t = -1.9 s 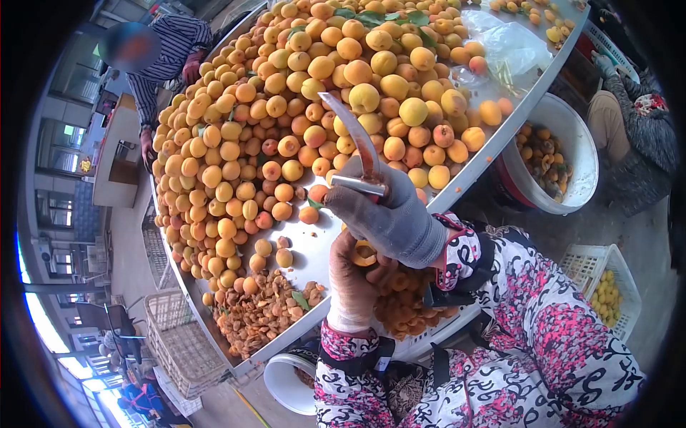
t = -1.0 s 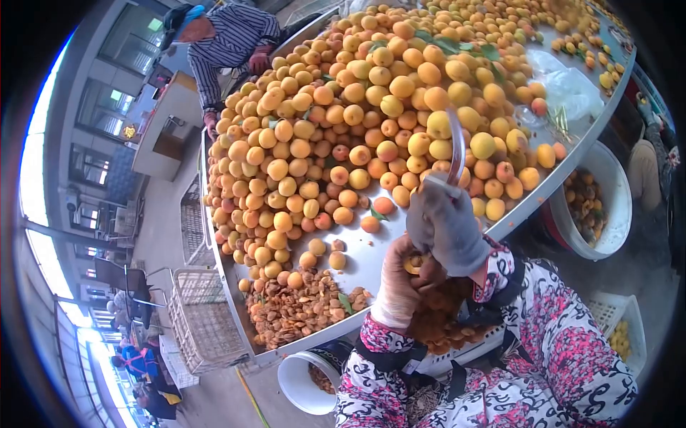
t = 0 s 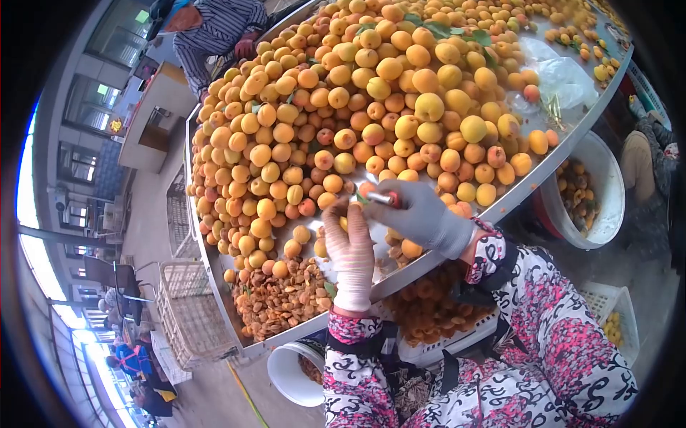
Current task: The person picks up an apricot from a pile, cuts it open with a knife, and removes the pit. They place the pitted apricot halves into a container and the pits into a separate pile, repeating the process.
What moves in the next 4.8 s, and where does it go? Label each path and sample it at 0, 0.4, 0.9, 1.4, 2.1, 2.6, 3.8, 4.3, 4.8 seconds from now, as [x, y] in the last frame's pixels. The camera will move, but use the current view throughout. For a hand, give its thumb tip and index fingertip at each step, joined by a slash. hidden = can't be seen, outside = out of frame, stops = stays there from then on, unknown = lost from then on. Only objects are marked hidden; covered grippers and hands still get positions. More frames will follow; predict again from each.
curved knife with red handle: [384, 198] [423, 167] [426, 167] [421, 172] [413, 151] [413, 173] [381, 235] [395, 216] [383, 235]
apricot half: [344, 223] [393, 291] hidden hidden hidden hidden hidden hidden hidden
orange apricot: hidden hidden hidden hidden hidden [326, 188] [367, 258] [352, 252] [343, 231]
left hand: [350, 208]/[350, 201] [411, 292]/[410, 271] [313, 246]/[298, 227] [301, 201]/[271, 188] [303, 196]/[298, 185] [340, 198]/[319, 174] [356, 256]/[376, 240] [356, 245]/[353, 229] [327, 235]/[348, 209]
right hand: [367, 206]/[372, 203] [392, 179]/[394, 181] [402, 181]/[405, 182] [398, 184]/[404, 187] [398, 159]/[400, 167] [398, 182]/[395, 190] [377, 248]/[380, 243] [386, 222]/[395, 208] [378, 250]/[381, 237]

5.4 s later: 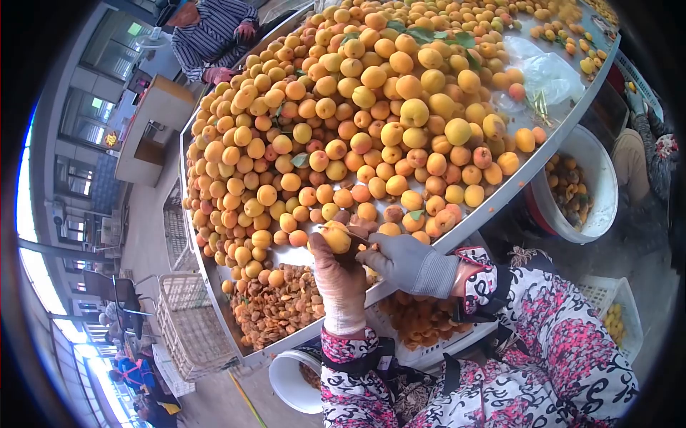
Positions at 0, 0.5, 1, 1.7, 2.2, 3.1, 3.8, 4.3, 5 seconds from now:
curved knife with red handle: [367, 242] [369, 245] [375, 237] [376, 252] [378, 273] [396, 245] [419, 249] [460, 191] [475, 183]
orange apricot: [336, 238] [342, 236] [349, 234] [340, 237] [347, 267] [392, 281] [382, 278] [393, 275] [410, 280]
left hand: [304, 237]/[344, 214] [328, 228]/[341, 214] [342, 236]/[351, 214] [313, 239]/[355, 219] [328, 263]/[351, 243] [405, 283]/[379, 253] [369, 274]/[369, 251] [372, 261]/[393, 250] [395, 254]/[413, 252]
right hand: [362, 256]/[367, 246] [363, 259]/[370, 249] [366, 253]/[370, 243] [366, 264]/[371, 248] [370, 287]/[370, 276] [385, 268]/[391, 256] [404, 283]/[393, 267] [426, 212]/[427, 232] [449, 176]/[451, 214]

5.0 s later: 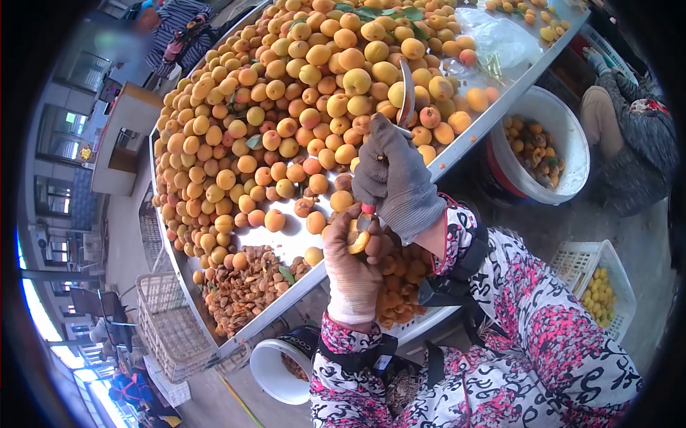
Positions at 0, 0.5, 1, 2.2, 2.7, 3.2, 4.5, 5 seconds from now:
curved knife with red handle: [404, 123] [399, 118] [353, 199] [337, 167] [338, 176] [332, 208] [339, 182] [334, 221]
orange apricot: [274, 220] [274, 220] [274, 220] [274, 220] [278, 218] [314, 232] [312, 218] [277, 217]
left hand: [340, 213]/[358, 208] [343, 204]/[358, 204] [370, 230]/[358, 202] [353, 238]/[354, 220] [288, 223]/[265, 213] [314, 245]/[316, 209] [320, 229]/[309, 200] [285, 224]/[269, 196]
right hand: [375, 119]/[384, 157] [366, 119]/[374, 162] [309, 215]/[314, 212] [328, 184]/[336, 170] [330, 191]/[332, 185] [325, 223]/[324, 217] [324, 200]/[328, 188] [328, 237]/[332, 224]

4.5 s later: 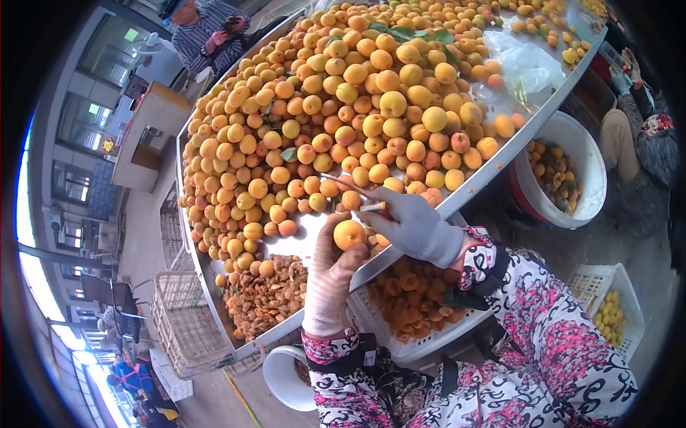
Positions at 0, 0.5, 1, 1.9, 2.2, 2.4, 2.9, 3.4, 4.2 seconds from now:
curved knife with red handle: [377, 202] [370, 239] [366, 235] [365, 233] [365, 242] [362, 248] [379, 224] [379, 218] [397, 191]
orange apricot: [349, 234] [315, 231] [325, 227] [326, 225] [330, 230] [331, 235] [316, 237] [330, 240] [352, 245]
left hand: [358, 246]/[347, 217] [326, 239]/[309, 210] [305, 234]/[335, 212] [320, 230]/[342, 215] [307, 231]/[325, 214] [310, 230]/[335, 216] [306, 233]/[314, 220] [351, 229]/[368, 209] [320, 238]/[354, 217]
right hand: [364, 218]/[366, 206] [365, 253]/[367, 240] [355, 249]/[365, 238] [356, 246]/[356, 226] [353, 253]/[355, 230] [353, 260]/[357, 240] [364, 239]/[365, 226] [362, 217]/[381, 219] [371, 202]/[362, 197]

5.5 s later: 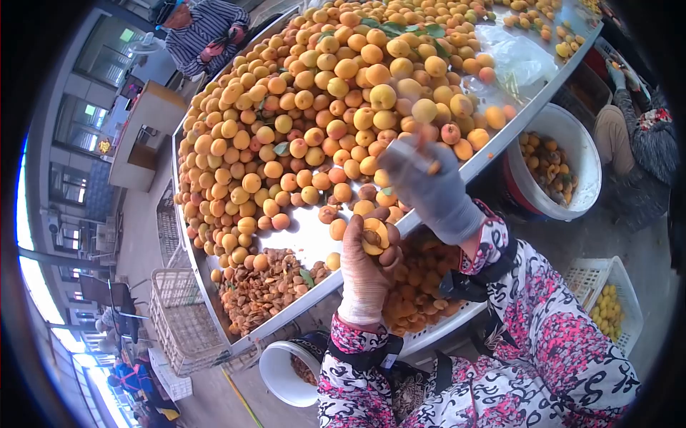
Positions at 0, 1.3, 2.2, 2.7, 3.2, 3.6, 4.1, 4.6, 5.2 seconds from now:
curved knife with red handle: [423, 144] [369, 189] [363, 225] [361, 242] [364, 232] [361, 232] [357, 236] [363, 233] [391, 163]
small yellow apricot: [334, 261] hidden [316, 231] [324, 224] [326, 214] [326, 216] [333, 219] [344, 219] [338, 224]
left hand: [355, 215]/[382, 216] [337, 258]/[327, 259] [321, 241]/[312, 212] [314, 230]/[333, 210] [310, 216]/[332, 203] [326, 219]/[340, 208] [325, 214]/[338, 208] [329, 215]/[345, 206] [318, 211]/[345, 200]
right hand: [379, 155]/[391, 178] [356, 204]/[354, 191] [357, 242]/[358, 226] [348, 255]/[354, 242] [350, 243]/[361, 237] [350, 241]/[355, 233] [347, 246]/[354, 230] [351, 241]/[352, 251] [371, 178]/[374, 195]

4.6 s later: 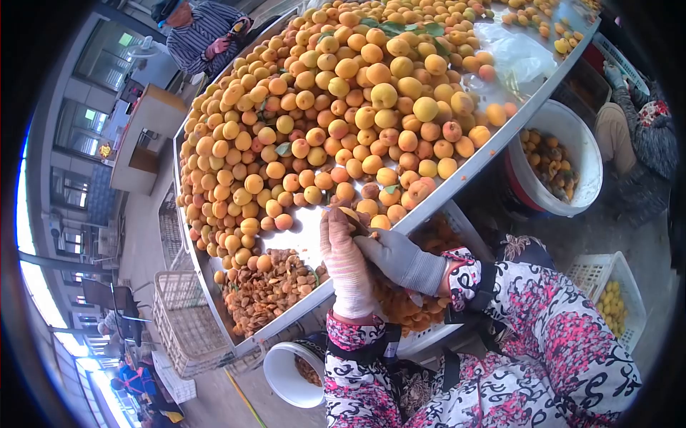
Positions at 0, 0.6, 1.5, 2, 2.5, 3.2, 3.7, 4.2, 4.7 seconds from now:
curved knife with red handle: [368, 231] [394, 160] [433, 129] [422, 144] [369, 222] [332, 300] [338, 241] [334, 258] [369, 188]
small yellow apricot: [348, 217] [342, 222] [388, 238] [387, 232] hidden hidden hidden hidden [337, 203]
left hand: [333, 214]/[349, 205] [322, 210]/[348, 199] [380, 217]/[394, 226] [371, 208]/[394, 212] [381, 243]/[375, 223] [345, 218]/[364, 218] [323, 212]/[343, 201] [344, 232]/[345, 213] [331, 211]/[351, 210]
right hand: [356, 239]/[356, 249] [375, 175]/[378, 192] [401, 136]/[400, 161] [389, 144]/[392, 161] [332, 228]/[351, 227] [346, 282]/[356, 280] [355, 244]/[348, 221] [357, 253]/[343, 236] [348, 213]/[346, 204]

